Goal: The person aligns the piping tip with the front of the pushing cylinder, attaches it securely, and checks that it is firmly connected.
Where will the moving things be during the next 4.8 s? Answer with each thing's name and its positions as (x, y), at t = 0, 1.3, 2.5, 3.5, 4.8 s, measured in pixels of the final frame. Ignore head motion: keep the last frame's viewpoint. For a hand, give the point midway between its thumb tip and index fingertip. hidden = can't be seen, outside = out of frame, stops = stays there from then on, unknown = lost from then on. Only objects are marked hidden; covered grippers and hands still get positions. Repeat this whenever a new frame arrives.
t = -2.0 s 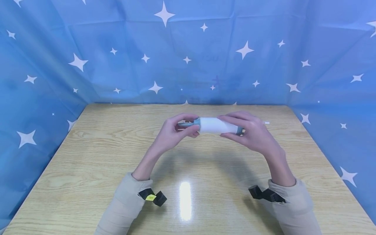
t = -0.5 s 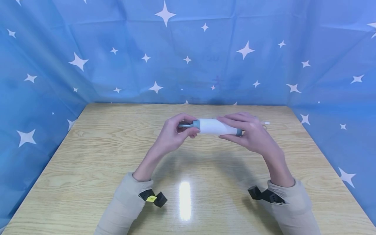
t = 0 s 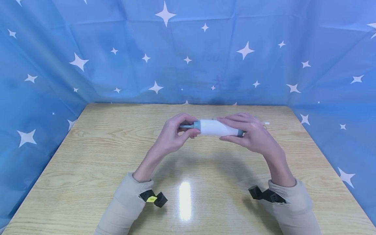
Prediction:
white piping syringe with blue fittings: (214, 128) (210, 123) (206, 130) (203, 137) (202, 140)
left hand: (203, 128) (196, 122) (194, 128) (193, 136) (192, 141)
right hand: (224, 130) (236, 125) (231, 132) (227, 139) (225, 143)

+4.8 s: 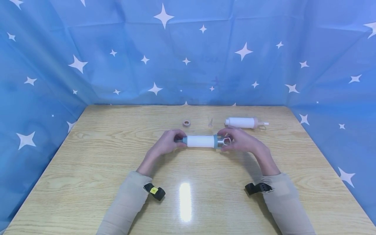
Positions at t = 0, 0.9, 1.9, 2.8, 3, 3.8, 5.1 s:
left hand: (191, 142) (190, 137) (185, 128) (185, 125) (185, 125) (188, 123) (192, 124)
right hand: (224, 144) (225, 134) (227, 124) (219, 120) (218, 119) (214, 122) (214, 127)

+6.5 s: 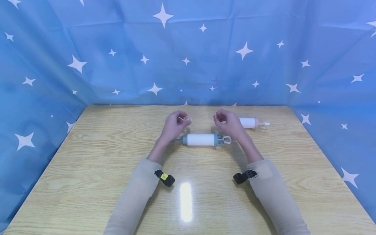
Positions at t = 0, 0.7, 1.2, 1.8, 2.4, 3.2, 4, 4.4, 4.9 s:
pink coupler ring: (188, 119) (192, 121) (195, 122) (196, 124) (197, 124) (199, 125) stops
long pink piping tip: (216, 118) (214, 119) (212, 119) (211, 120) (211, 123) (208, 126) (203, 128) (199, 128) (198, 129)
left hand: (194, 119) (198, 122) (201, 123) (202, 126) (202, 126) (204, 127) stops
right hand: (219, 119) (217, 119) (215, 120) (219, 123) (220, 126) (216, 128) (212, 130) stops

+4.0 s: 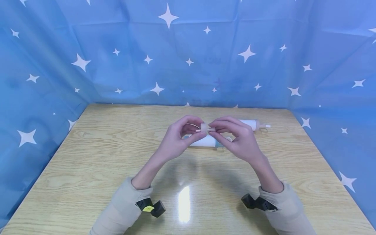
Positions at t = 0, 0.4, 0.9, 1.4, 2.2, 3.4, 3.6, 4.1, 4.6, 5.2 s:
pink coupler ring: (204, 127) (203, 127) (204, 129) (206, 129) (207, 131) (209, 134) (210, 134) (209, 134) (207, 132) (205, 130)
long pink piping tip: (207, 129) (203, 129) (202, 129) (200, 129) (200, 129) (199, 134) stops
left hand: (209, 129) (208, 129) (209, 130) (209, 131) (212, 133) (214, 136) (214, 136) (213, 136) (211, 135) (209, 133)

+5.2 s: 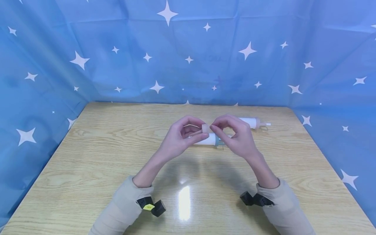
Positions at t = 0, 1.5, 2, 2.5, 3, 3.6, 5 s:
right hand: (217, 128) (230, 119) (235, 118) (240, 119) (244, 120) (249, 123) (250, 125)

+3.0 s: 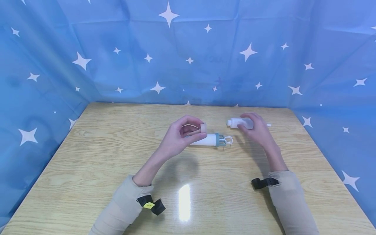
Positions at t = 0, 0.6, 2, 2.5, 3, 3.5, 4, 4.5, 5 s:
white piping syringe with pink plunger: (246, 123) (247, 124) (247, 125) (244, 120) (242, 118) (239, 117) (235, 119) (230, 123) (227, 125)
pink coupler ring: (203, 128) (204, 128) (202, 128) (201, 127) (200, 126) (199, 126) (198, 124) stops
long pink piping tip: (195, 132) (195, 132) (194, 132) (194, 131) (193, 130) (191, 130) (190, 129) stops
right hand: (245, 121) (250, 124) (250, 125) (248, 121) (245, 119) (241, 118) (236, 121) (234, 126) (231, 128)

